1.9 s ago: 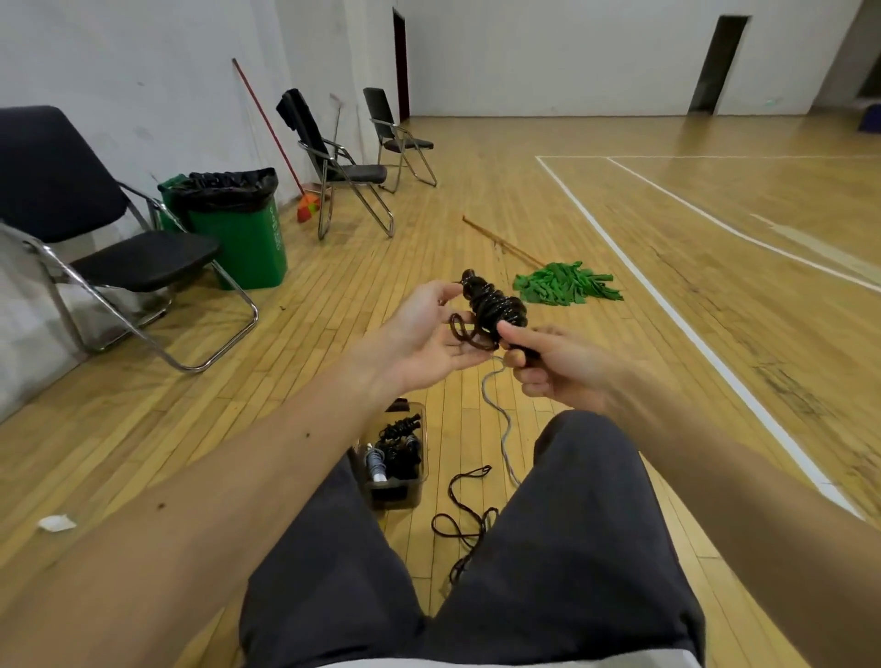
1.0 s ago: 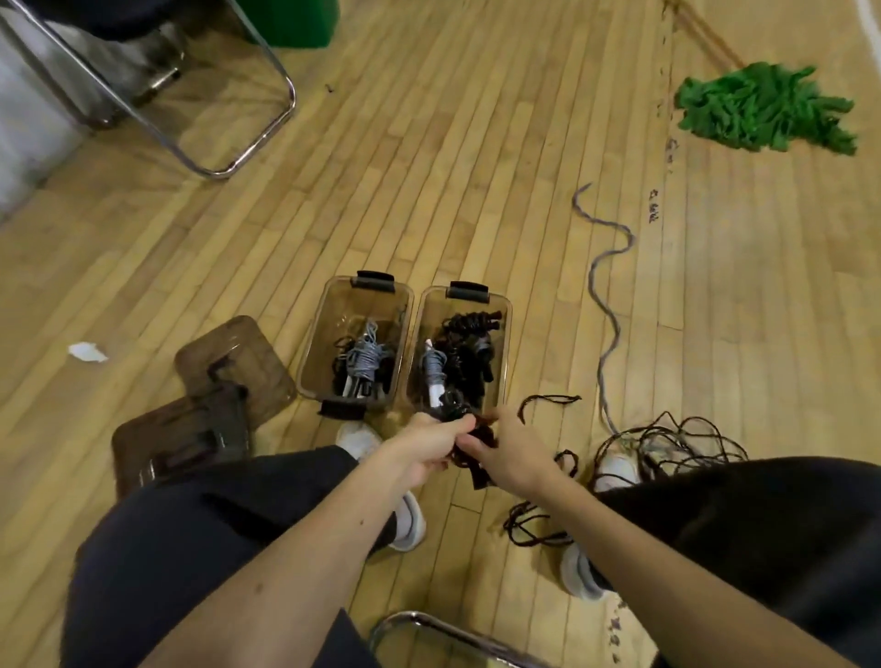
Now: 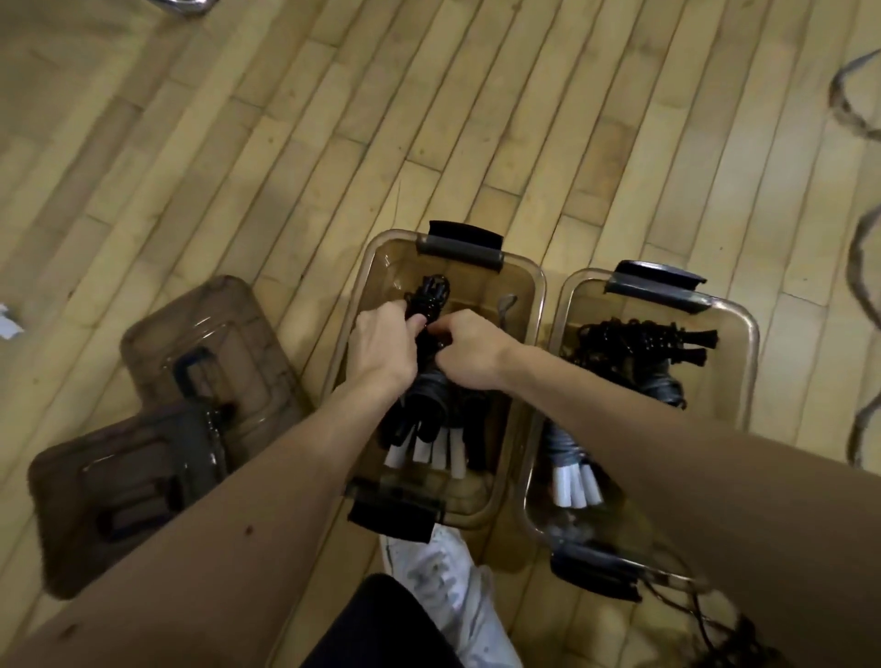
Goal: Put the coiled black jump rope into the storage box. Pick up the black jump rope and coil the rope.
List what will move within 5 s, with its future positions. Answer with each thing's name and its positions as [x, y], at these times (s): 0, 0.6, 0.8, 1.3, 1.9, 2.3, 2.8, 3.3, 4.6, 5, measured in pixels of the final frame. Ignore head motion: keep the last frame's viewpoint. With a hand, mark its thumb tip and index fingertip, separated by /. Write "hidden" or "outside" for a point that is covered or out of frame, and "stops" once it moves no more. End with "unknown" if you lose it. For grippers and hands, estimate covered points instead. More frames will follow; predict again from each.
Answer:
black jump rope with thick handles: [723, 638] [723, 638] [723, 638] [755, 666] outside hidden hidden hidden hidden hidden
left hand: [415, 313]/[408, 319] [753, 511]/[740, 513] [849, 640]/[835, 631] outside outside unknown
right hand: [439, 360]/[421, 334] [846, 494]/[806, 492] outside/[869, 644] outside outside unknown

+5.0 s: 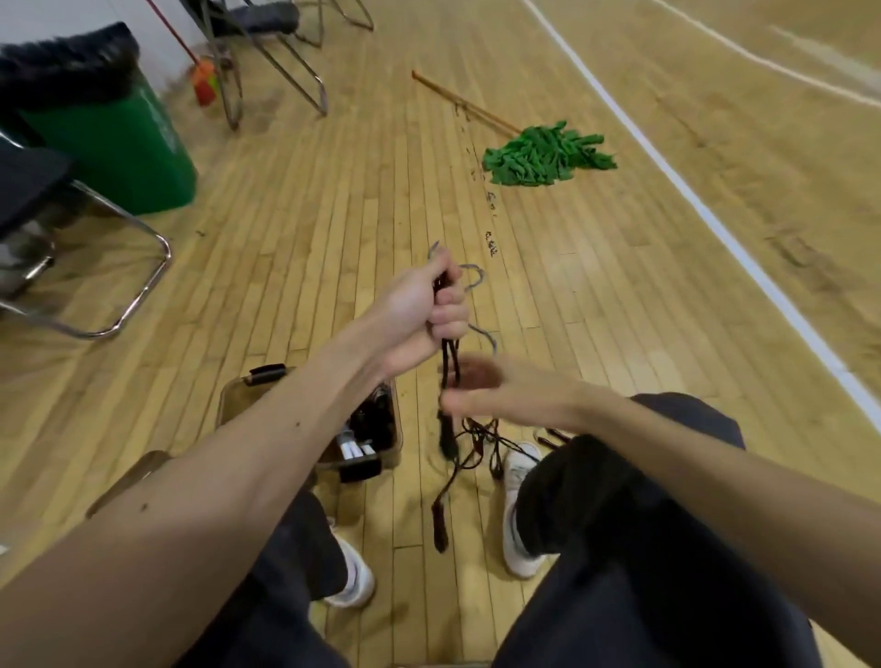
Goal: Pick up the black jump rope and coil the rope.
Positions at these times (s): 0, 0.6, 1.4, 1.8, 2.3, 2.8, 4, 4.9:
black jump rope with thick handles: [452, 399] [481, 318] [510, 336] [518, 472] hidden hidden hidden hidden
left hand: [447, 254]/[457, 277] [439, 281]/[512, 348] [419, 238]/[437, 287] [414, 73]/[459, 121] unknown
right hand: [426, 403]/[433, 375] [482, 166]/[469, 184] [587, 85]/[528, 214] [406, 309]/[390, 355] unknown

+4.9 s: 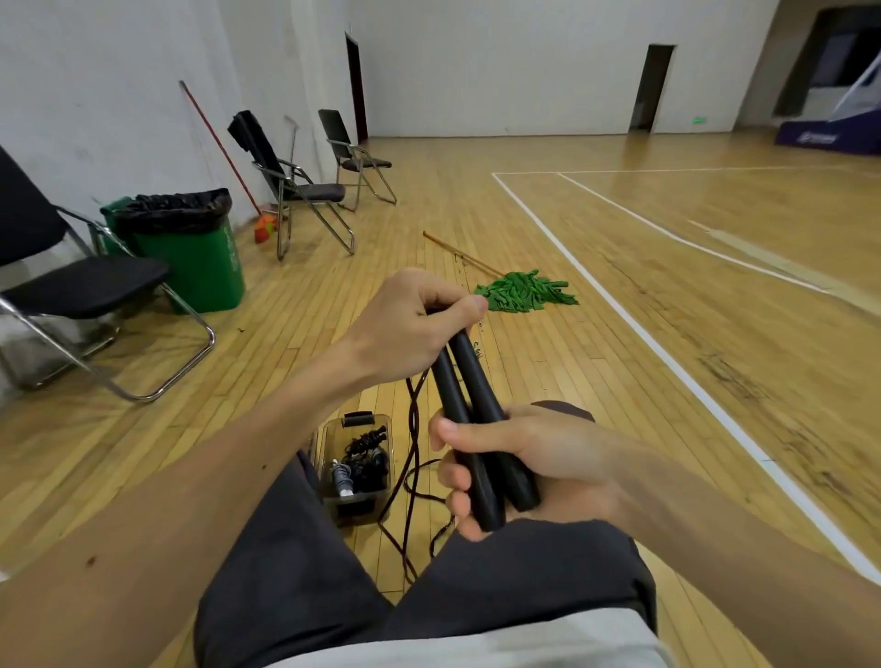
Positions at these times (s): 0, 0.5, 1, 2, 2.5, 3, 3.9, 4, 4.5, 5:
black jump rope with thick handles: [476, 420] [478, 367] [538, 281] [468, 373] [459, 339] [471, 291] [531, 315] [518, 334] [471, 392] [458, 403]
left hand: [482, 293]/[448, 341] [437, 221]/[455, 325] [488, 312]/[523, 332] [488, 332]/[485, 338] [470, 299]/[472, 327] [455, 294]/[458, 324] [491, 340]/[468, 351] [489, 322]/[469, 321] [499, 303]/[481, 298] [490, 311]/[478, 328]
right hand: [425, 437]/[434, 450] [431, 399]/[469, 412] [486, 301]/[504, 317] [485, 393]/[501, 392] [466, 365]/[476, 323] [466, 327]/[428, 245] [540, 344]/[533, 326] [530, 366]/[516, 343] [488, 431]/[479, 410] [468, 449]/[478, 432]

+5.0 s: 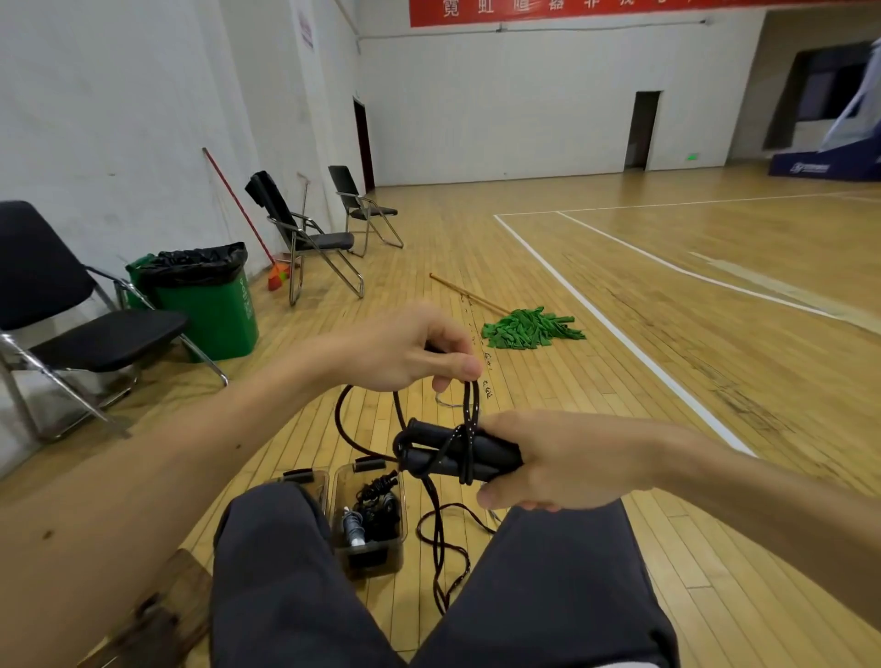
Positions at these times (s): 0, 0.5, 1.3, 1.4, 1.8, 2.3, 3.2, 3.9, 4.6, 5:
black jump rope with thick handles: [463, 452] [469, 385] [526, 350] [535, 351] [504, 384] [475, 449] [457, 371] [505, 329] [492, 397] [463, 417]
left hand: [489, 363]/[479, 379] [444, 386]/[461, 395] [479, 387]/[478, 418] [473, 392]/[468, 424] [489, 410]/[467, 410] [494, 419]/[481, 395] [454, 359]/[454, 370] [481, 368]/[503, 405] [505, 378]/[483, 377] [493, 378]/[476, 384]
right hand: [474, 498]/[483, 480] [467, 442]/[472, 424] [504, 387]/[521, 389] [511, 385]/[528, 388] [495, 422]/[511, 427] [477, 495]/[505, 501] [450, 447]/[456, 441] [497, 362]/[506, 355] [492, 427]/[516, 429] [488, 454]/[510, 442]

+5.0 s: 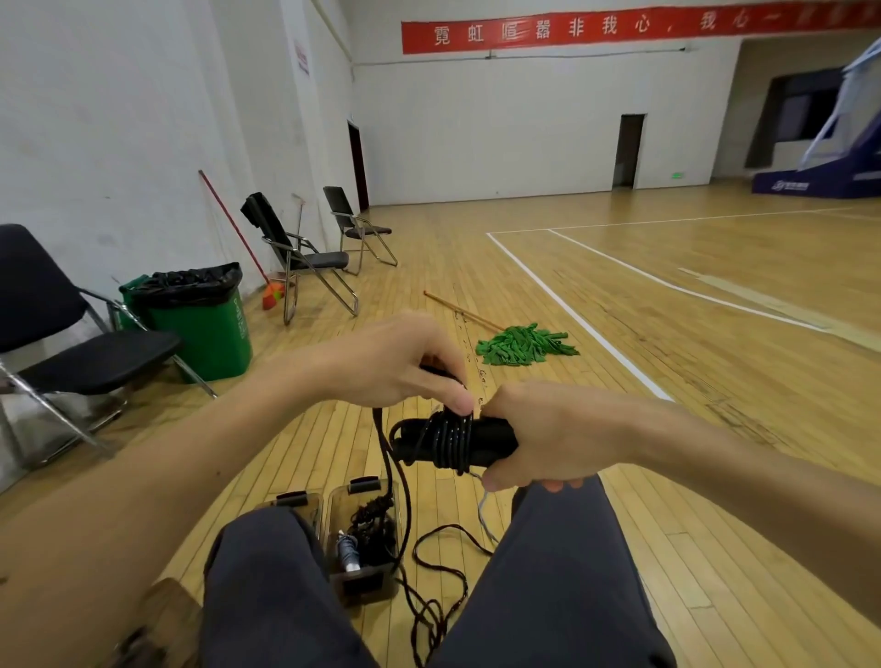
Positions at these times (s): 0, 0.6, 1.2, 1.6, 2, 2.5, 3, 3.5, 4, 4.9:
black jump rope with thick handles: [457, 441] [435, 403] [452, 331] [498, 318] [503, 428] [457, 478] [432, 430] [477, 322] [497, 340] [454, 438]
left hand: [485, 402]/[469, 407] [469, 347]/[458, 381] [459, 347]/[440, 377] [474, 371]/[463, 425] [493, 433]/[475, 423] [495, 447]/[484, 434] [481, 361]/[477, 372] [466, 355]/[458, 410] [491, 421]/[458, 460] [483, 412]/[471, 395]
right hand: [482, 477]/[504, 465] [457, 465]/[446, 437] [459, 405]/[464, 387] [494, 370]/[502, 356] [505, 468]/[520, 467] [508, 518]/[522, 514] [464, 499]/[480, 474] [480, 385]/[487, 379] [502, 386]/[515, 380] [482, 479]/[500, 480]

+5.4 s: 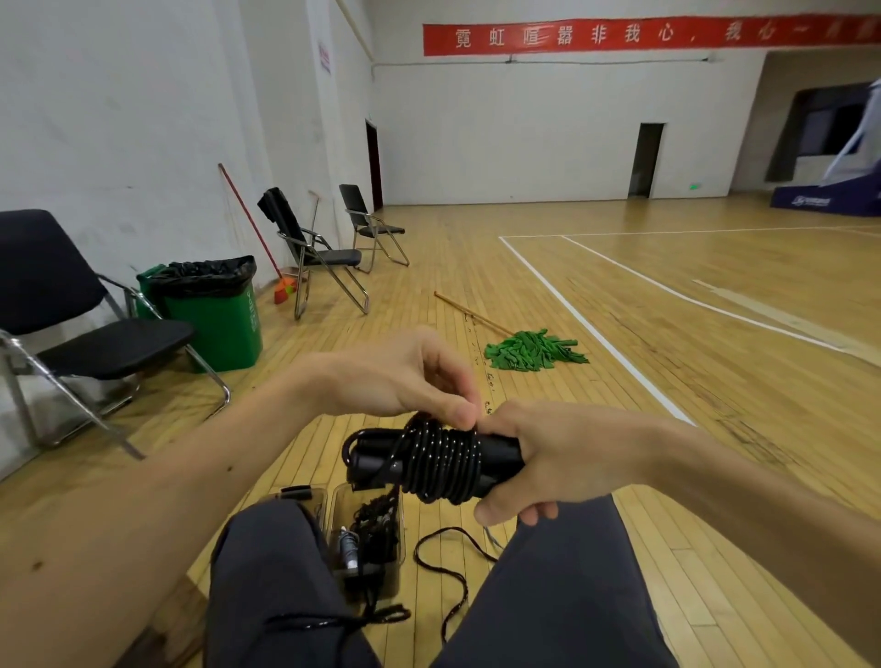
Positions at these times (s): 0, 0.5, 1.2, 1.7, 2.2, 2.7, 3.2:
black jump rope with thick handles: [440, 461] [454, 372] [489, 377] [449, 467] [426, 509] [443, 415] [500, 358]
left hand: [485, 416]/[485, 421] [437, 387]/[446, 402] [486, 430]/[456, 446] [499, 459]/[483, 432] [479, 477]/[454, 443] [465, 399]/[474, 419] [470, 412]/[484, 432]
right hand: [471, 514]/[486, 499] [459, 439]/[453, 415] [489, 426]/[500, 401] [475, 510]/[485, 505] [461, 558]/[473, 544] [447, 479]/[447, 451] [484, 413]/[492, 400]

